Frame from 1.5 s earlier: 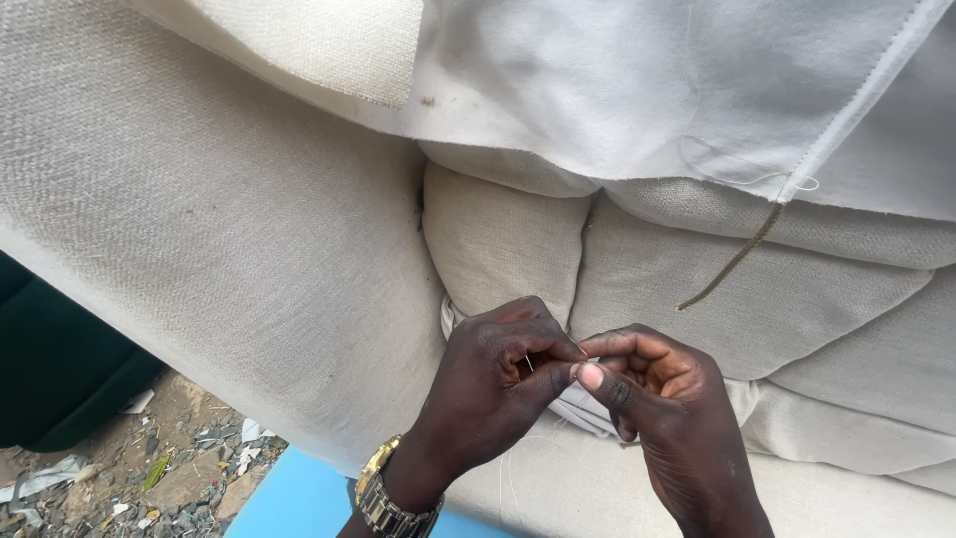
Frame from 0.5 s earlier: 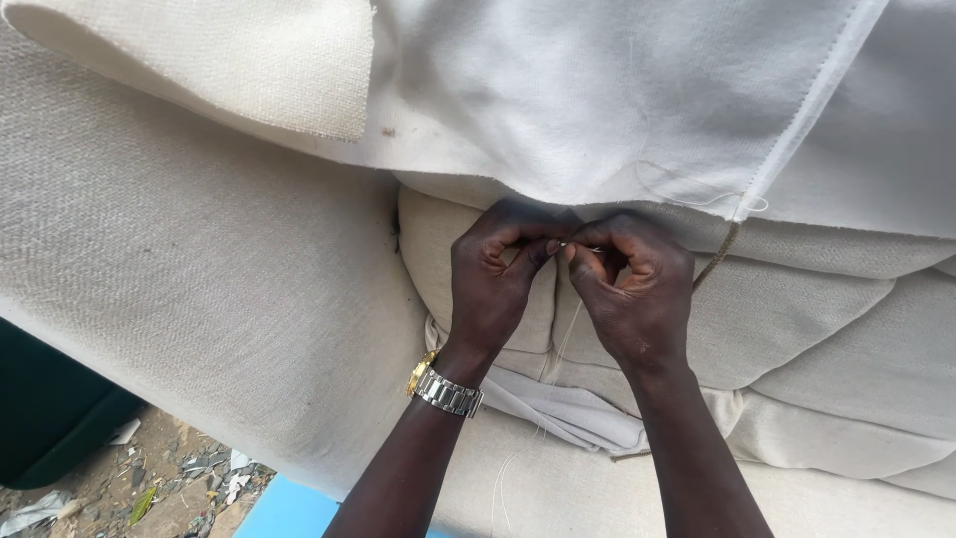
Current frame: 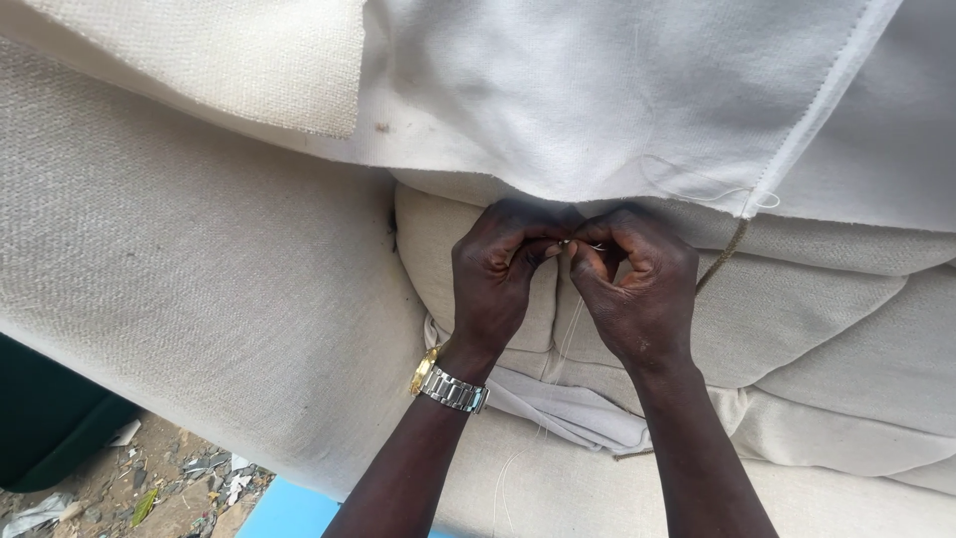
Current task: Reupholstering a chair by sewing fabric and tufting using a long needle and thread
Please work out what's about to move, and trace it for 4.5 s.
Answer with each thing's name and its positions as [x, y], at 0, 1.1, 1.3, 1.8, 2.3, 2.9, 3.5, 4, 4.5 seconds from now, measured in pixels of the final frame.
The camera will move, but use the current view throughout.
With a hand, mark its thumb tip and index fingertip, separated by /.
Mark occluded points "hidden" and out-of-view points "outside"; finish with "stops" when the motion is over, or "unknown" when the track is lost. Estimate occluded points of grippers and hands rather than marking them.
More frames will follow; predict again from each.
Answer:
white thread: [568, 338] [563, 324] [561, 322] [486, 266] [401, 328] [590, 260] [575, 276] [604, 258] [558, 248]
small sewing needle: [580, 245] [554, 255] [553, 256] [326, 305] hidden hidden hidden hidden hidden
left hand: [564, 231]/[570, 220] [554, 254]/[553, 247] [546, 254]/[547, 255] [295, 299]/[305, 297] outside [261, 453]/[274, 455] [551, 273]/[548, 267] [564, 228]/[557, 238] [554, 251]/[547, 264]
right hand: [567, 233]/[573, 235] [563, 244]/[566, 235] [562, 251]/[562, 252] [564, 271]/[563, 246] [615, 332]/[606, 332] [608, 320]/[590, 309] [601, 297]/[584, 294] [628, 290]/[615, 281] [574, 312]/[585, 288]

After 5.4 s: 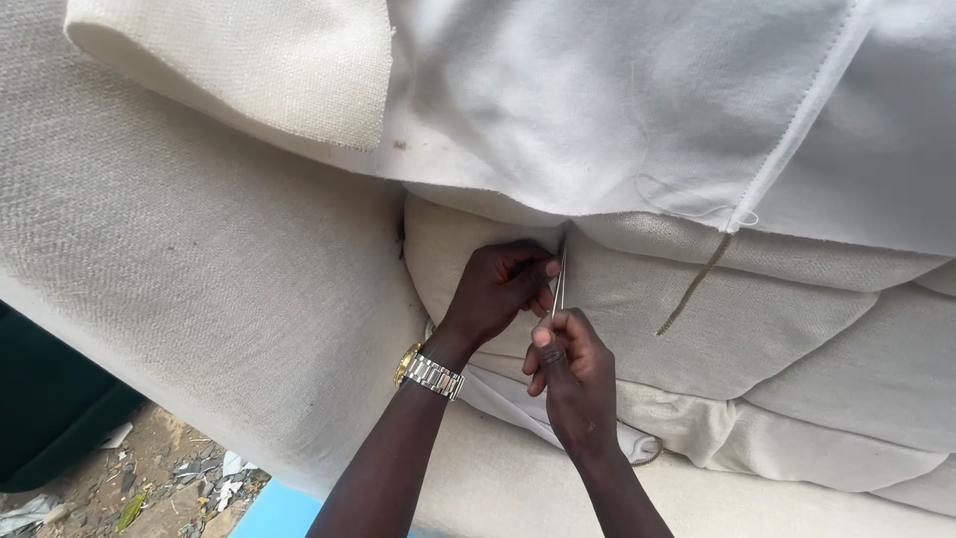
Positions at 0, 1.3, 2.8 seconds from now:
white thread: [559, 287] [549, 283] [491, 317]
left hand: [559, 267]/[557, 284] [563, 254]/[566, 281] [460, 383]/[487, 386]
right hand: [541, 327]/[539, 346] [529, 309]/[523, 330] [740, 207]/[730, 189]

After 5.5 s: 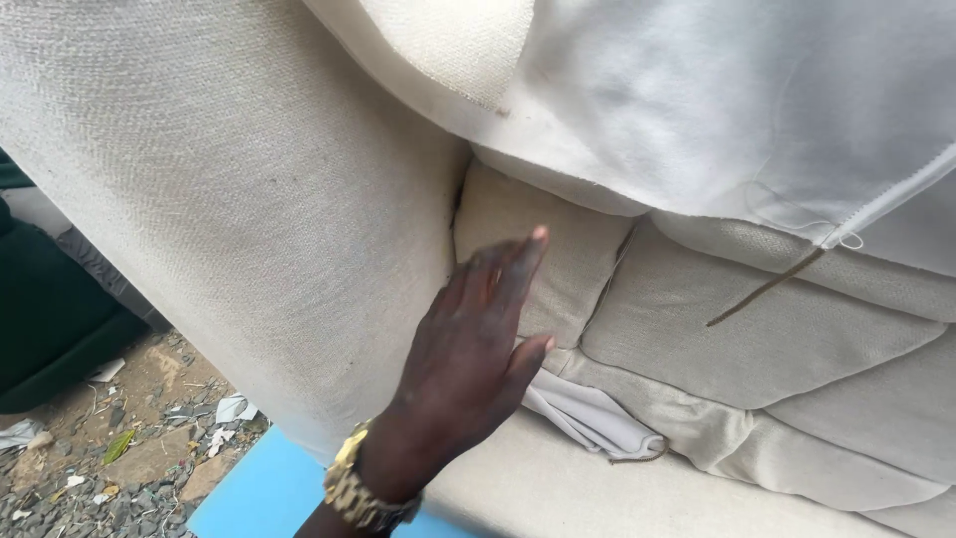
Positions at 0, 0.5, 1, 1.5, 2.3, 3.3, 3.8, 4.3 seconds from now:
long tufting needle: hidden [722, 470] [695, 409] [675, 362] [690, 309] [687, 237] [681, 222] [676, 208]
white and cream upholstery fabric: [687, 102] [759, 99] [782, 83] [779, 95] [778, 100] [775, 112] [759, 148] [699, 158]
left hand: [555, 344]/[548, 238] [657, 197]/[701, 69] [676, 196]/[712, 72] [670, 183]/[711, 81] [649, 189]/[705, 92] [674, 192]/[697, 86] [638, 160]/[688, 100] [666, 174]/[674, 102]

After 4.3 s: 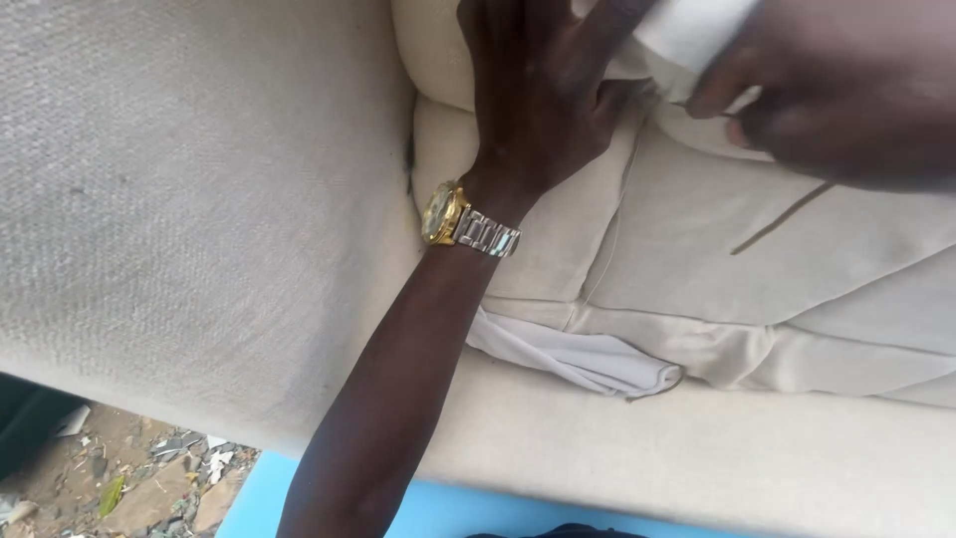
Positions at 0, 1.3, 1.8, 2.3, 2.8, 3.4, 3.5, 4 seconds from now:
white thread: [639, 233] [639, 233] [639, 233] [639, 233] [639, 233] [664, 251] [670, 246] [642, 245]
long tufting needle: [675, 103] [711, 117] [839, 91] [794, 68] hidden hidden hidden [711, 196]
white and cream upholstery fabric: [687, 33] outside outside outside outside stops
left hand: [648, 65]/outside [697, 62]/outside [691, 50]/outside [739, 116]/[715, 62] [687, 114]/[679, 134] [645, 123]/[612, 176] [638, 118]/[601, 180] [598, 130]/[575, 180]
right hand: [720, 96]/[679, 86] [801, 143]/[779, 184] outside/[913, 62] [906, 28]/[832, 55] [779, 141]/[739, 172] [687, 138]/[645, 157] [685, 143]/[650, 167] [678, 149]/[667, 161]

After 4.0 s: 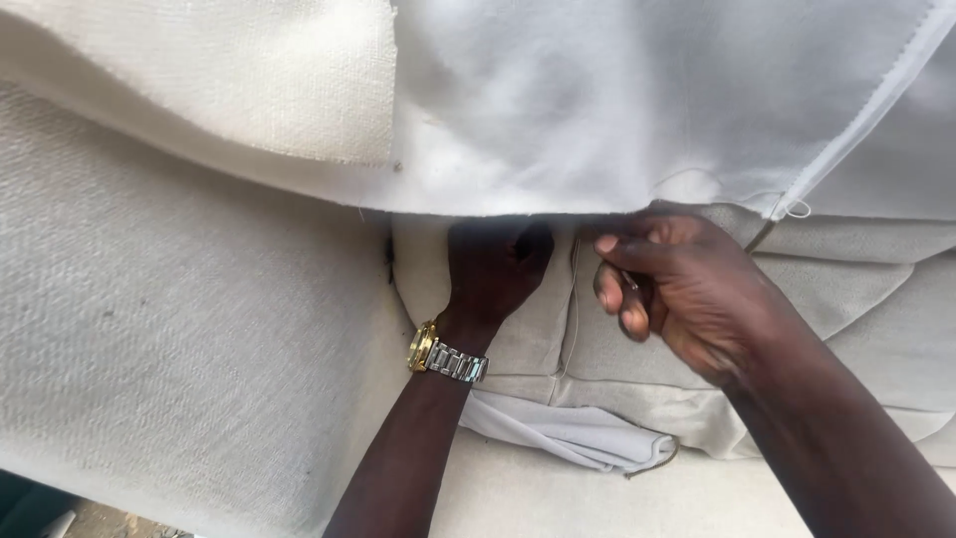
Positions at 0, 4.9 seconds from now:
white thread: [575, 326] [450, 235]
left hand: [539, 224]/[521, 267] [312, 241]/[320, 277]
right hand: [596, 243]/[589, 252] outside

